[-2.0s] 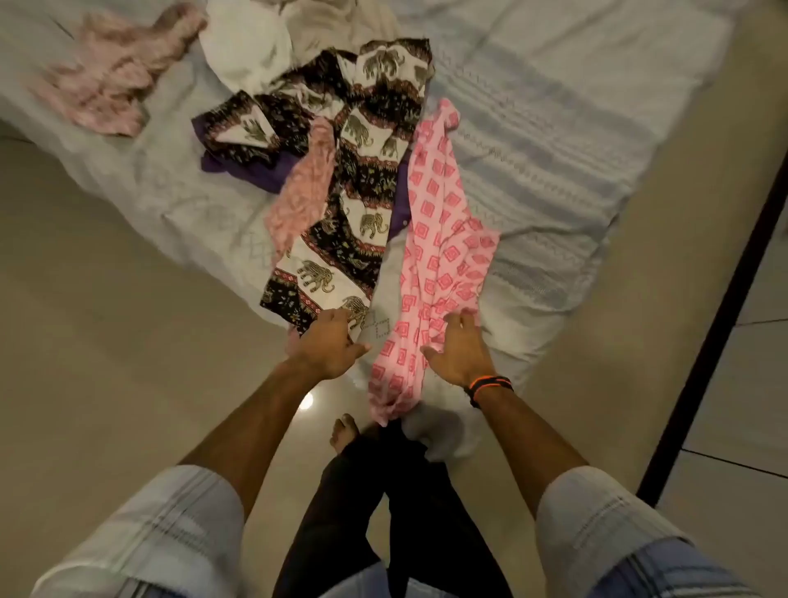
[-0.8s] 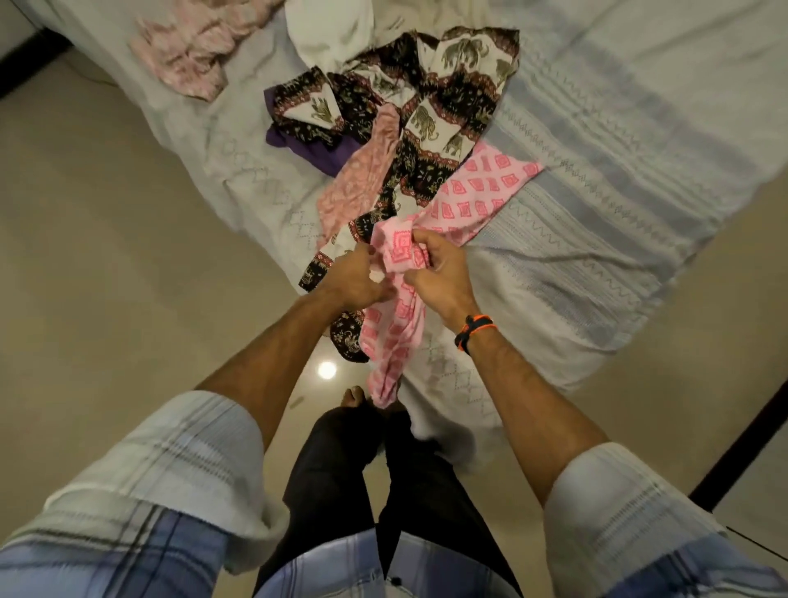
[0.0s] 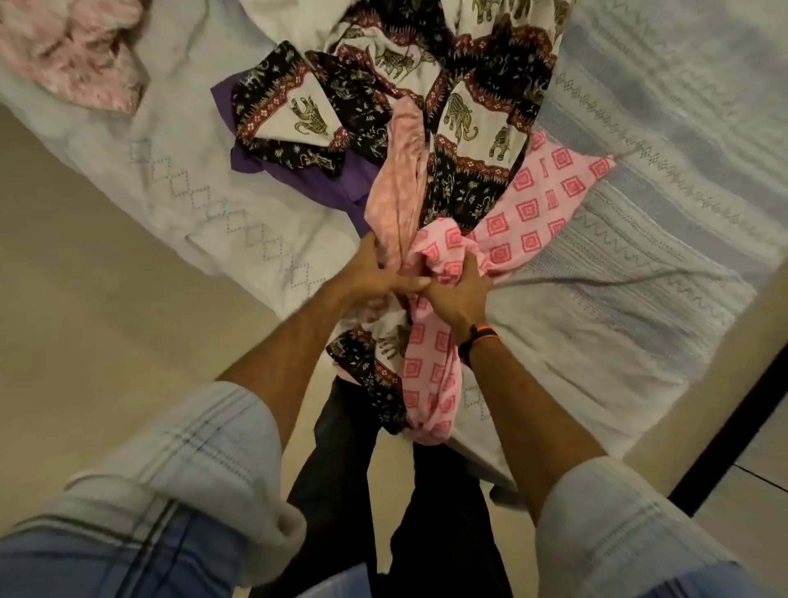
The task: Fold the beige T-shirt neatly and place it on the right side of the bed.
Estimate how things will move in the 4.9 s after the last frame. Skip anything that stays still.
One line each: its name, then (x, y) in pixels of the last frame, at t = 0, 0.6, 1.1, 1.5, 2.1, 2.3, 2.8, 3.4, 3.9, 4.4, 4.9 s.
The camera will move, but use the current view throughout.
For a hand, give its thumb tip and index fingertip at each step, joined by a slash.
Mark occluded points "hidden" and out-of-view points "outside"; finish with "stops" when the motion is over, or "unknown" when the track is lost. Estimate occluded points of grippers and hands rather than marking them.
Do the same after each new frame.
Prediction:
pink square-patterned garment: (456, 265) (418, 204) hidden outside outside outside outside outside (317, 30) (304, 22) outside
black and white elephant-print garment: (431, 136) (386, 74) outside outside (235, 111) (235, 111) (235, 111) (253, 123) (253, 174) stops
long salmon-pink garment: (396, 191) (346, 151) (205, 214) (104, 148) (204, 168) (204, 168) (204, 168) (200, 193) (212, 220) stops
pale pink floral garment: (76, 49) (76, 49) (76, 49) (76, 49) (76, 49) outside (183, 25) outside outside outside outside
purple garment: (320, 183) (320, 183) (320, 183) (320, 183) (320, 183) (320, 183) (320, 183) (429, 91) (392, 97) stops
white printed top: (295, 18) (295, 18) (295, 18) (295, 18) (295, 18) (295, 18) (295, 18) (295, 18) (295, 18) (295, 18) outside
left hand: (428, 282)/(390, 242) (413, 195)/(386, 145) unknown
right hand: (412, 273)/(446, 245) (387, 206)/(414, 143) unknown

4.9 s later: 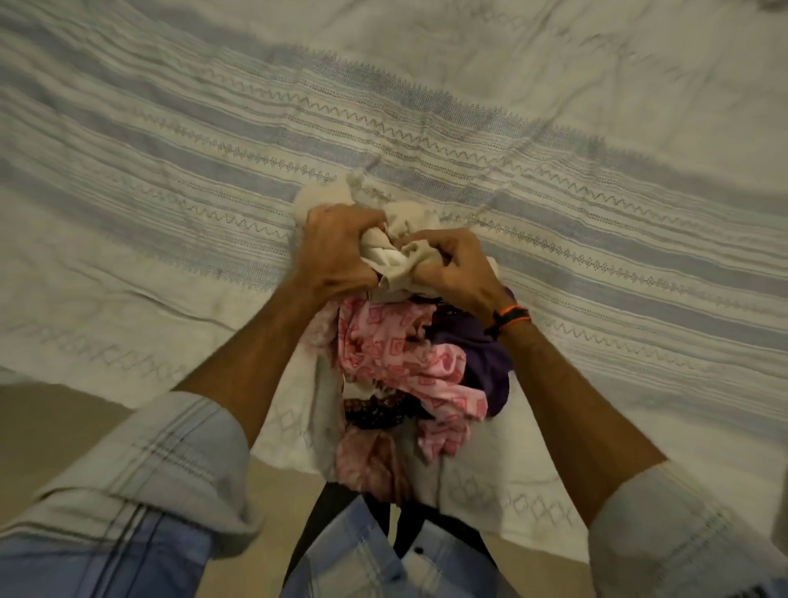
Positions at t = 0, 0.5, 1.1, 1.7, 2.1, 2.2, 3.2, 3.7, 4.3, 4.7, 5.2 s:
beige T-shirt: (396, 240) (388, 301) (386, 300) (308, 209) (247, 190) (261, 231) (265, 243) (257, 228) (264, 202) (372, 229) (515, 259)
pink square-patterned garment: (406, 364) (406, 364) (435, 405) (365, 325) (318, 311) (323, 337) (335, 329) stops
black and white elephant-print garment: (376, 407) (376, 407) (380, 405) (310, 351) (261, 340) (270, 359) (273, 363) (273, 363) (273, 363) (273, 363) hidden
long salmon-pink garment: (369, 462) (369, 462) (374, 464) (319, 445) (276, 401) (291, 407) (300, 409) (300, 409) (300, 409) (300, 409) hidden
pale pink floral garment: (323, 327) (323, 327) hidden hidden hidden (156, 313) (154, 306) stops
purple garment: (478, 358) (478, 358) (484, 321) (427, 230) (373, 210) (370, 248) (380, 283) stops
white printed top: (376, 247) (374, 278) (377, 271) (249, 179) (140, 145) (184, 209) (198, 311) stops
left hand: (406, 261)/(385, 237) (380, 355)/(365, 359) (369, 320)/(363, 327) (277, 263)/(300, 269) (199, 254)/(197, 259) (226, 315)/(215, 310) (248, 298)/(240, 287) (205, 226)/(211, 235) (172, 170)/(119, 99) (367, 141)/(329, 133) unknown
right hand: (412, 272)/(395, 256) (434, 369)/(434, 366) (429, 343)/(443, 329) (348, 271)/(355, 256) (295, 274)/(308, 240) (310, 309)/(335, 278) (254, 277)/(261, 282) (226, 215)/(223, 225) (144, 117)/(142, 144) (360, 119)/(372, 125) unknown

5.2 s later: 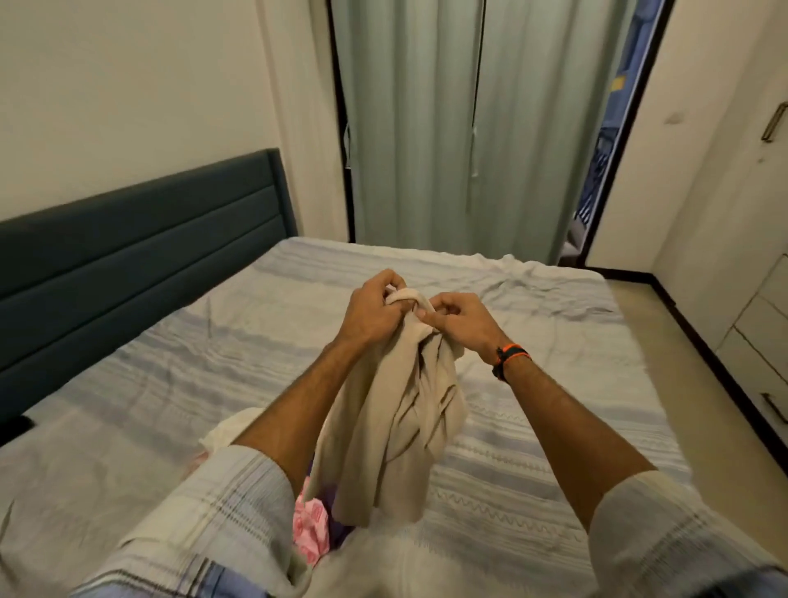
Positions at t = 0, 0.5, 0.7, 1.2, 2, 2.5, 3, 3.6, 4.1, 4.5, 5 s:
beige T-shirt: (394, 407) (443, 351) (444, 341) (453, 355) (479, 370) (469, 375) (453, 371) (477, 411) (468, 378) (467, 394) (461, 389)
left hand: (406, 301)/(403, 296) (426, 272)/(427, 284) (435, 258)/(438, 266) (406, 289)/(416, 291) (437, 306)/(443, 305) (484, 308)/(466, 288) (471, 261)/(472, 267) (487, 336)/(484, 320) (449, 285)/(444, 289) (481, 339)/(476, 310) (475, 284)/(470, 292)
right hand: (413, 311)/(421, 317) (461, 277)/(469, 287) (471, 291)/(484, 304) (540, 254)/(533, 265) (515, 270)/(512, 267) (499, 277)/(515, 303) (474, 344)/(486, 349) (470, 297)/(472, 308) (492, 330)/(503, 341) (464, 293)/(470, 306) (469, 363)/(480, 359)

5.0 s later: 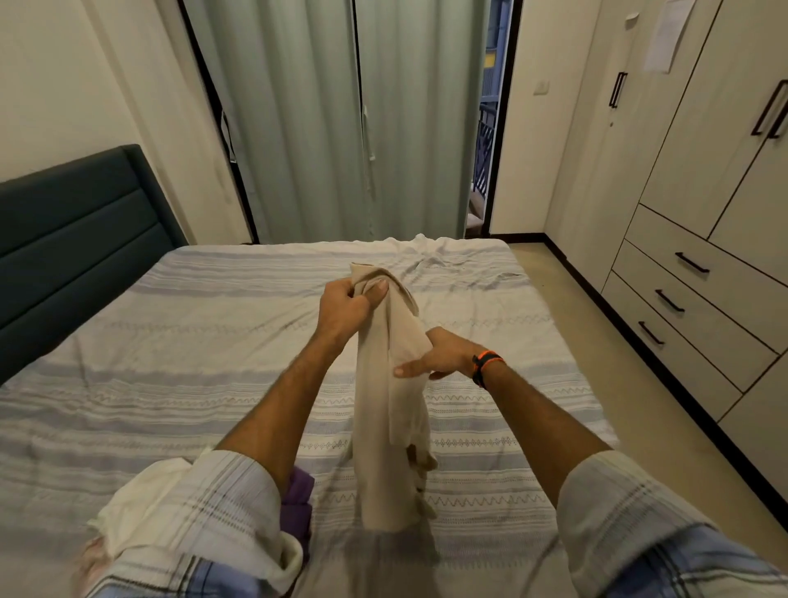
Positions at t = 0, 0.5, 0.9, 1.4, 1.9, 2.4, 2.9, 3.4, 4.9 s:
beige T-shirt: (389, 401) (372, 405) (382, 421) (378, 432) (383, 434) (377, 436) (359, 407) (351, 405) (370, 399)
left hand: (384, 281)/(380, 291) (325, 305)/(317, 313) (393, 345)/(383, 304) (379, 338)/(367, 330) (375, 345)/(370, 332) (376, 331)/(376, 334) (354, 336)/(334, 327) (306, 256)/(308, 264) (293, 313)/(291, 322)
right hand: (393, 369)/(404, 360) (399, 302)/(393, 307) (378, 301)/(373, 313) (381, 363)/(398, 368) (365, 335)/(368, 339) (377, 393)/(408, 384) (383, 332)/(399, 346) (371, 419)/(381, 401) (438, 260)/(436, 267)

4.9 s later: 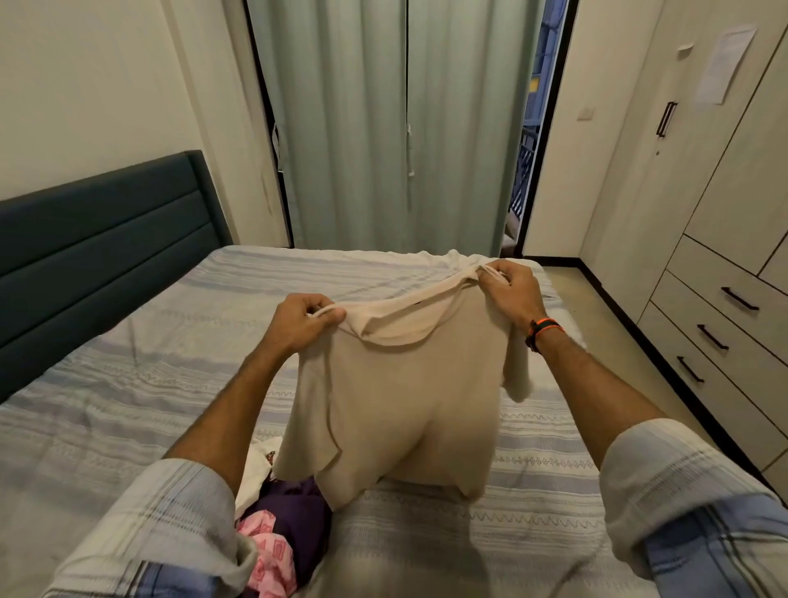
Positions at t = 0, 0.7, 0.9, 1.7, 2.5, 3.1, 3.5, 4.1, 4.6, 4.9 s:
beige T-shirt: (406, 395) (415, 403) (432, 398) (461, 369) (467, 355) (465, 389) (461, 399) (460, 423) stops
left hand: (342, 308)/(339, 316) (367, 321)/(365, 309) (368, 286)/(369, 292) (381, 208)/(384, 208) (391, 202)/(396, 209) (407, 306)/(399, 309) (397, 294)/(392, 311) (452, 314)/(451, 330) (459, 344)/(468, 322) (457, 363)/(465, 336)
right hand: (480, 270)/(478, 277) (498, 279)/(499, 291) (509, 282)/(510, 296) (541, 220)/(540, 233) (551, 213)/(549, 229) (531, 290)/(541, 308) (521, 304)/(537, 318) (455, 311)/(455, 318) (454, 321)/(450, 314) (454, 335)/(450, 326)

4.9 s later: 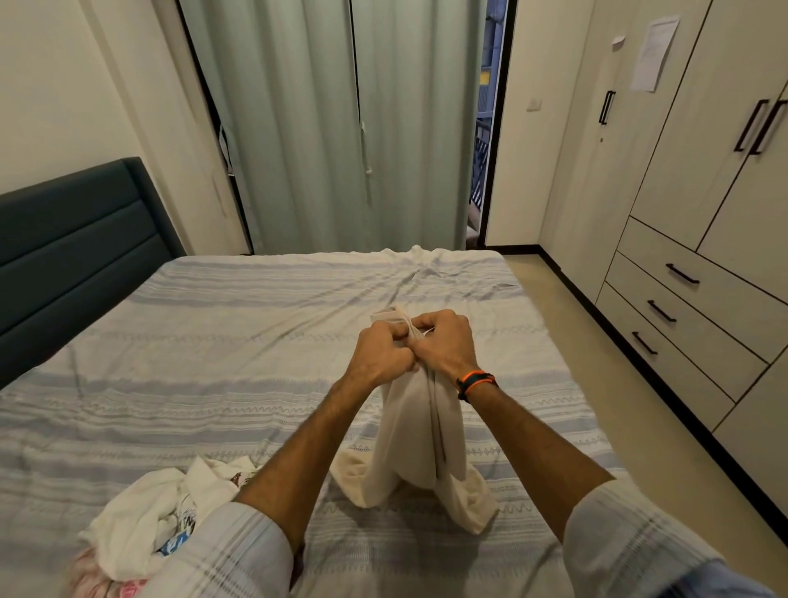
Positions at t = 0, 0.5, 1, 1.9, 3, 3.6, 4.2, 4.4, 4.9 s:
beige T-shirt: (419, 432) (412, 426) (415, 423) (388, 388) (364, 415) (367, 422) (364, 414) (367, 416) (376, 414)
left hand: (413, 366)/(419, 337) (406, 332)/(390, 304) (412, 328)/(400, 315) (405, 248)/(401, 234) (393, 263)/(381, 255) (385, 276)/(376, 266) (372, 285)/(362, 274) (373, 290)/(363, 278) (347, 312)/(335, 286)
right hand: (408, 337)/(403, 328) (401, 331)/(400, 326) (408, 322)/(405, 319) (414, 315)/(418, 306) (382, 342)/(390, 326) (394, 357)/(394, 342) (400, 364)/(406, 352) (406, 381)/(409, 367) (441, 345)/(446, 332)

